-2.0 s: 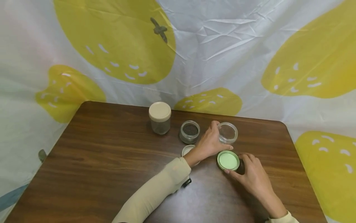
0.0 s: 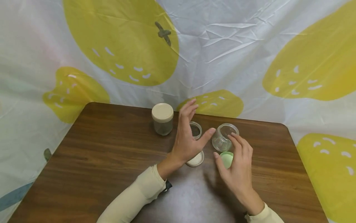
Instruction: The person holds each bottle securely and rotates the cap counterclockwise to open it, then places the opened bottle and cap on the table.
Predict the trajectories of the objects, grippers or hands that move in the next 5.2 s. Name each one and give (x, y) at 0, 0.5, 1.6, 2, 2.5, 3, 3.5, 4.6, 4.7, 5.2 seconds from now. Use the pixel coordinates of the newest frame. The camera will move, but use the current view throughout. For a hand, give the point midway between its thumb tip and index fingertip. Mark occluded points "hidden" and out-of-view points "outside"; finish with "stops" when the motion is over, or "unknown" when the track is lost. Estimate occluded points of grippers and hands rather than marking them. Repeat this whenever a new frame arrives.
tall clear jar: (163, 125) (163, 125) (163, 125) (161, 124) (162, 124) (162, 125) (165, 128) hidden hidden (181, 166)
beige lid: (162, 112) (162, 112) (162, 112) (162, 113) (163, 112) (162, 112) (168, 116) (189, 156) (191, 159) (192, 164)
left hand: (206, 117) (179, 118) (161, 119) (162, 118) (163, 116) (165, 118) (169, 121) (187, 152) (188, 155) (189, 160)
right hand: (222, 142) (204, 139) (172, 117) (167, 113) (165, 111) (166, 112) (171, 115) (188, 152) (190, 155) (195, 161)

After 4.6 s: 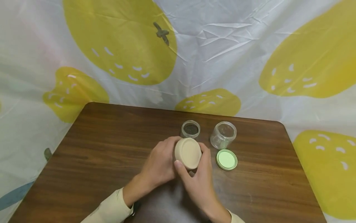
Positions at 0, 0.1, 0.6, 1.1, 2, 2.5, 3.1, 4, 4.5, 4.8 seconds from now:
tall clear jar: hidden hidden (181, 163) (184, 160) (184, 160) (184, 163) (182, 172) stops
beige lid: (188, 153) (190, 157) (191, 162) (193, 158) (195, 159) (194, 162) (194, 172) (195, 167) stops
left hand: (186, 150) (187, 153) (188, 158) (186, 155) (190, 156) (191, 159) (189, 169) (188, 165) stops
right hand: (187, 150) (189, 153) (193, 159) (195, 154) (193, 154) (191, 155) (190, 168) (198, 149) (201, 163) (198, 163)

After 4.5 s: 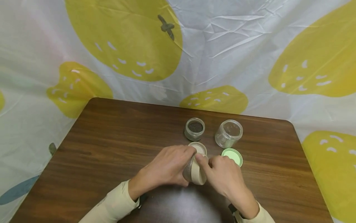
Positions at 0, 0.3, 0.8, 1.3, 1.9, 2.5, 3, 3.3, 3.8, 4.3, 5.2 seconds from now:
tall clear jar: (186, 170) (186, 170) (185, 167) (183, 165) (183, 164) (184, 163) (183, 161) (182, 159) (180, 156) (177, 146) (169, 134)
beige lid: (198, 170) (199, 169) (198, 165) (196, 165) (195, 163) (197, 160) (195, 160) (194, 159) (193, 156) (195, 157) (185, 160)
left hand: (191, 166) (191, 166) (189, 164) (188, 162) (189, 160) (189, 160) (188, 158) (188, 156) (183, 154) (182, 147) (175, 132)
right hand: (205, 163) (202, 163) (198, 165) (194, 162) (191, 161) (200, 158) (195, 157) (193, 155) (193, 153) (195, 156) (186, 160)

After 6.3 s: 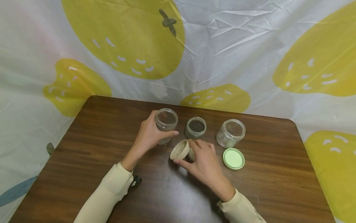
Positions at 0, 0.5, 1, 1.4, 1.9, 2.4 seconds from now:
beige lid: (180, 151) (175, 150) (173, 150) (173, 148) (173, 151) (171, 153)
right hand: (183, 148) (178, 150) (177, 149) (177, 148) (179, 153) (178, 155)

